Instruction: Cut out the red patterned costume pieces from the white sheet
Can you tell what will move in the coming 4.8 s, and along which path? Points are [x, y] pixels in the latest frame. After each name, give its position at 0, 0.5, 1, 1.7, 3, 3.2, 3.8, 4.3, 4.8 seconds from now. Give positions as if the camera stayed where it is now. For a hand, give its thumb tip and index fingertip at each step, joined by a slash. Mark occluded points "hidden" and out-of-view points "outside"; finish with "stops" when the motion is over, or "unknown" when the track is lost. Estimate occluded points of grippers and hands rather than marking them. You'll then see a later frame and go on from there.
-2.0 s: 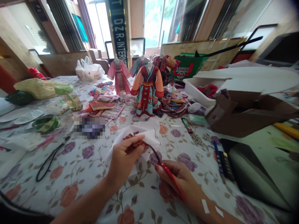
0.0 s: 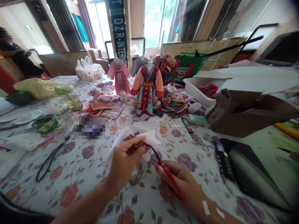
white sheet with red patterned pieces: [138, 144] [138, 144] [138, 145] [138, 145] [137, 140] stops

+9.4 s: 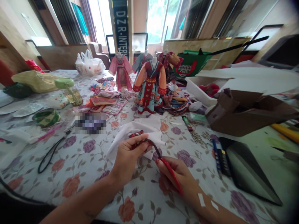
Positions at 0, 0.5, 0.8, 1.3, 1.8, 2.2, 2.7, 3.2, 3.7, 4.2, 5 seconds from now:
red-handled scissors: [164, 162] [164, 161] [163, 161] [164, 161] [164, 162] [163, 161] [171, 150] [181, 139] [181, 138] [182, 139] [170, 146]
white sheet with red patterned pieces: [138, 134] [137, 135] [138, 135] [137, 135] [138, 135] [137, 135] [137, 136] [145, 140] [145, 140] [144, 143] [145, 149]
left hand: [148, 142]/[148, 134] [149, 142]/[149, 134] [150, 142]/[149, 134] [149, 143]/[149, 135] [149, 142]/[148, 135] [149, 143]/[148, 135] [144, 136]/[140, 119] [153, 147]/[154, 132] [138, 130]/[135, 123] [143, 133]/[140, 130] [142, 135]/[141, 124]
right hand: [155, 159]/[161, 174] [153, 161]/[163, 174] [153, 162]/[162, 174] [153, 162]/[163, 175] [153, 161]/[162, 175] [152, 161]/[162, 176] [162, 146]/[164, 157] [162, 146]/[172, 146] [165, 143]/[174, 143] [169, 145]/[173, 141] [158, 156]/[166, 152]

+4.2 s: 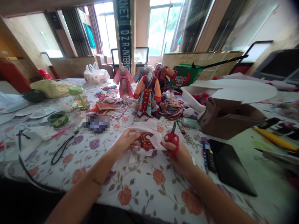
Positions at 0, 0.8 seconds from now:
red-handled scissors: [172, 137] [162, 143]
right hand: [162, 142]/[166, 140] [152, 151]/[159, 148]

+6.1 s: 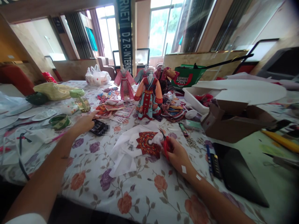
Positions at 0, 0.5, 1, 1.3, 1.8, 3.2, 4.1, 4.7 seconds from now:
red-handled scissors: [165, 142] [166, 143] [165, 143] [165, 142] [165, 143] [170, 146] [167, 144] [166, 145]
left hand: [92, 122]/[99, 111] [98, 131]/[109, 117] [96, 135]/[108, 120] [97, 135]/[107, 119] [109, 125]/[108, 115] [142, 138]/[139, 127] [139, 139]/[139, 137] [144, 142]/[147, 137]

